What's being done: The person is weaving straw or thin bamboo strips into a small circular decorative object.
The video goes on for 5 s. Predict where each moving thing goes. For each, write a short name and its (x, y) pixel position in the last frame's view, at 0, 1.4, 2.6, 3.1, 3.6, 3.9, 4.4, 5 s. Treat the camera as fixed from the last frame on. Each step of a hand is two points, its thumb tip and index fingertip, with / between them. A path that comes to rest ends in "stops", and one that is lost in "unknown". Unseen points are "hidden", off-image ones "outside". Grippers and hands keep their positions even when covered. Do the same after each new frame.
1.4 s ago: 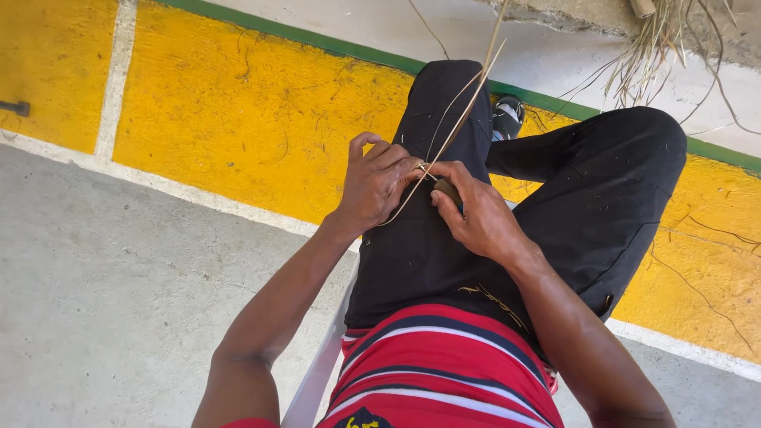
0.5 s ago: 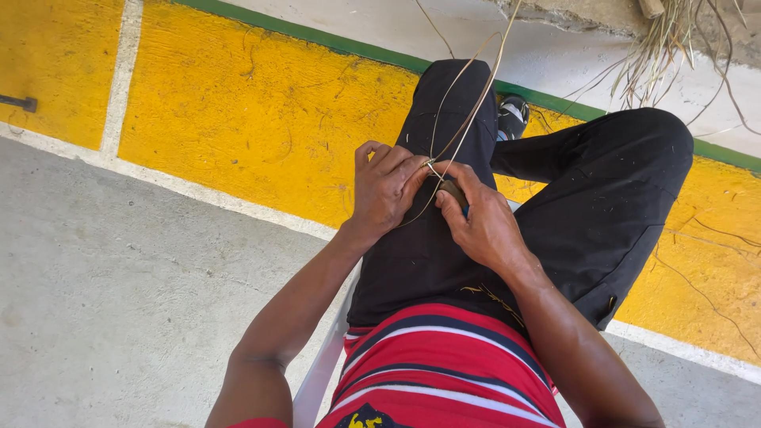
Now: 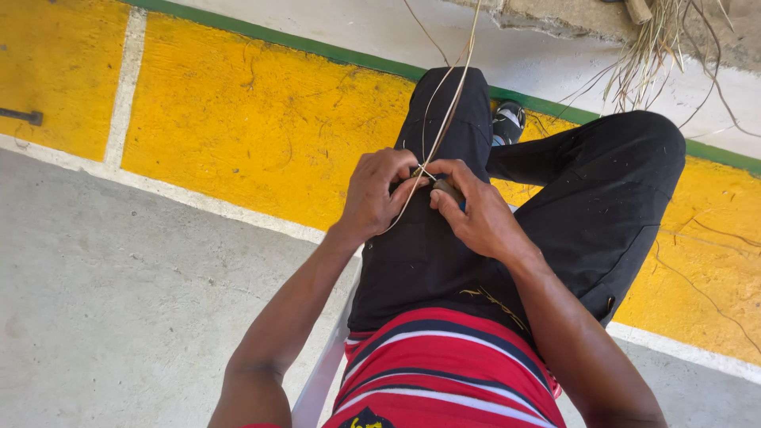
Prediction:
small round woven straw piece with trailing strands: (420, 171) (421, 166) (456, 176) (445, 160) (439, 153) (441, 153) (449, 166) (450, 161)
awl with wooden and blue handle: (447, 191) (450, 189) (511, 310) stops
left hand: (423, 178)/(415, 158) (419, 169)/(414, 163) (459, 178)/(468, 175) (444, 160)/(453, 158) (439, 152)/(450, 145) (440, 154)/(452, 143) (448, 164)/(463, 158) (451, 164)/(462, 158)
right hand: (434, 193)/(431, 167) (434, 195)/(429, 161) (514, 182)/(509, 170) unknown

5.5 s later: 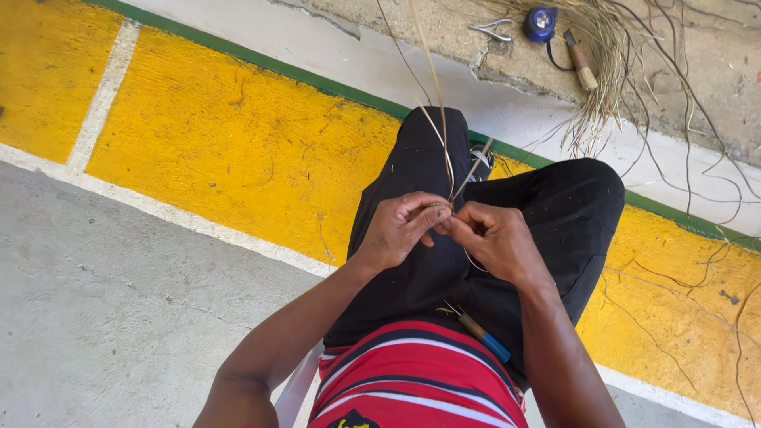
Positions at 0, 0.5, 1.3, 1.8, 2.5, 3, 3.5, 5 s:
small round woven straw piece with trailing strands: (445, 210) (436, 196) (440, 200) (437, 198) (436, 207) (425, 217) (419, 227) (392, 197)
left hand: (443, 214)/(451, 208) (436, 195)/(444, 192) (437, 201)/(450, 183) (436, 205)/(447, 185) (431, 215)/(442, 186) (418, 221)/(417, 210) (415, 227)/(419, 221) (385, 190)/(373, 186)
right hand: (446, 221)/(454, 233) (500, 275)/(485, 268) (450, 214)/(460, 207) (447, 207)/(455, 201) (443, 215)/(453, 208) (435, 205)/(431, 207) (430, 175)/(427, 178) (402, 204)/(405, 192)

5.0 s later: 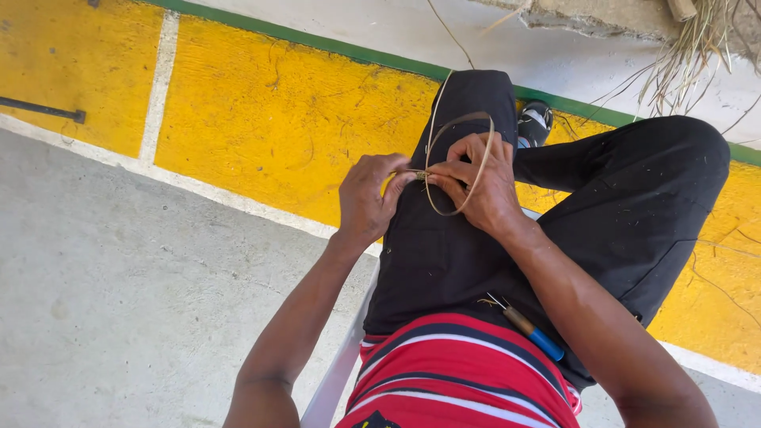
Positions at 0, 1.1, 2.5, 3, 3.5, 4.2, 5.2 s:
small round woven straw piece with trailing strands: (420, 175) (435, 171) (469, 154) (463, 167) (454, 163) (465, 175) (467, 176)
left hand: (411, 169)/(398, 165) (424, 177)/(430, 171) (454, 161)/(469, 150) (454, 159)/(466, 142) (449, 153)/(455, 149) (468, 159)/(463, 166) (460, 167)/(469, 160)
right hand: (432, 181)/(435, 168) (455, 132)/(453, 140) (463, 56)/(463, 71) unknown

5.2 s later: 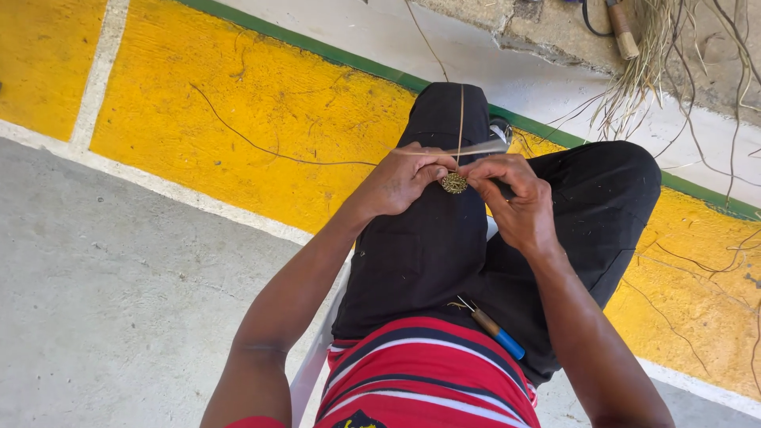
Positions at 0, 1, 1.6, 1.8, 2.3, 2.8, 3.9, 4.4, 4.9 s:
small round woven straw piece with trailing strands: (453, 182) (461, 186) (413, 162) (413, 164) (419, 170) (425, 177) (426, 168) (433, 169) (423, 166)
left hand: (446, 172)/(455, 167) (451, 174)/(464, 167) (403, 157)/(420, 148) (405, 163)/(411, 158) (412, 168)/(418, 162) (417, 174)/(426, 160) (418, 171)/(430, 160) (420, 181)/(438, 172) (414, 163)/(421, 157)
right hand: (472, 179)/(472, 173) (468, 176)/(459, 166) (425, 164)/(428, 155) (425, 167)/(428, 160) (437, 150)/(438, 142) (447, 171)/(441, 159) (425, 99)/(421, 107) unknown

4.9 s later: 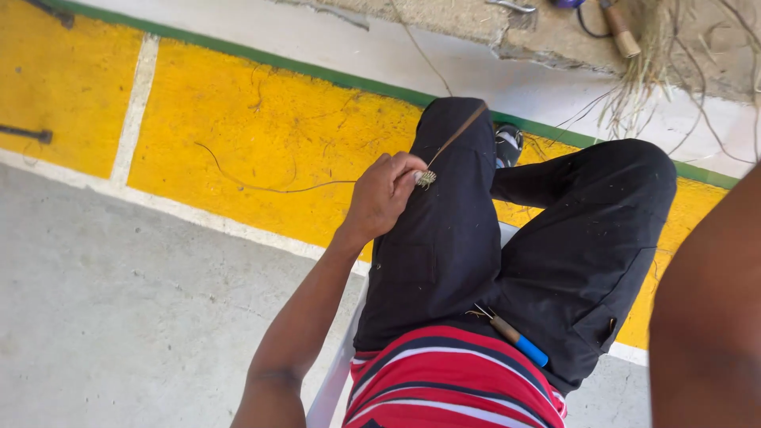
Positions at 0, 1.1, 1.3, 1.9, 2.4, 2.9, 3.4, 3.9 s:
small round woven straw piece with trailing strands: (424, 178) (428, 186) (429, 188) (431, 188) (429, 187) (440, 207) (447, 243) (431, 209)
left hand: (415, 176)/(422, 170) (422, 186)/(431, 176) (424, 190)/(432, 168) (430, 192)/(421, 176) (429, 194)/(423, 172) (430, 209)/(428, 196) (431, 231)/(432, 212) (424, 216)/(424, 201)
right hand: (649, 69)/(627, 64) (474, 188)/(472, 185) (445, 185)/(444, 178) (441, 188)/(442, 183) (437, 188)/(436, 179) (450, 195)/(441, 186) (467, 130)/(468, 128) (438, 169)/(431, 164)

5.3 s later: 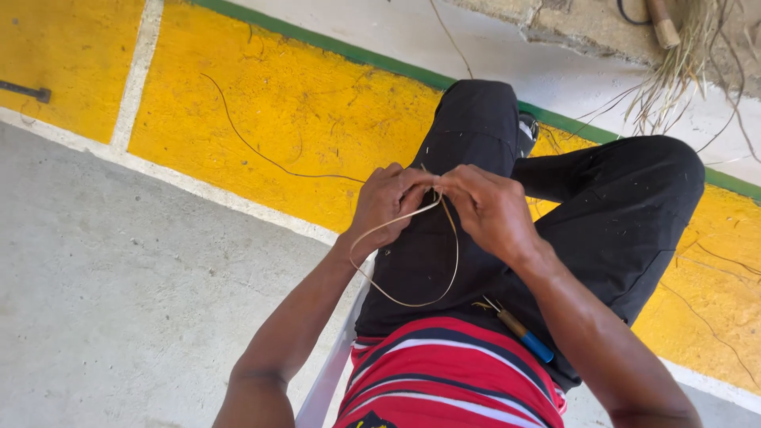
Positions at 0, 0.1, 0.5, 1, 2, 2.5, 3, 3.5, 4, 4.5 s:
small round woven straw piece with trailing strands: (435, 185) (435, 187) (436, 187) (437, 181) (442, 186) (450, 182) (442, 180) (457, 190) stops
left hand: (424, 193)/(434, 180) (425, 193)/(436, 181) (427, 197)/(441, 187) (423, 193)/(437, 182) (431, 194)/(445, 185) (433, 193)/(450, 184) (434, 174)/(437, 168) (456, 177)/(456, 177) (456, 171)/(455, 178) (459, 198)/(459, 184)
right hand: (447, 187)/(443, 181) (454, 183)/(448, 172) (430, 156)/(430, 154) (438, 174)/(424, 164) (436, 159)/(432, 156) outside unknown

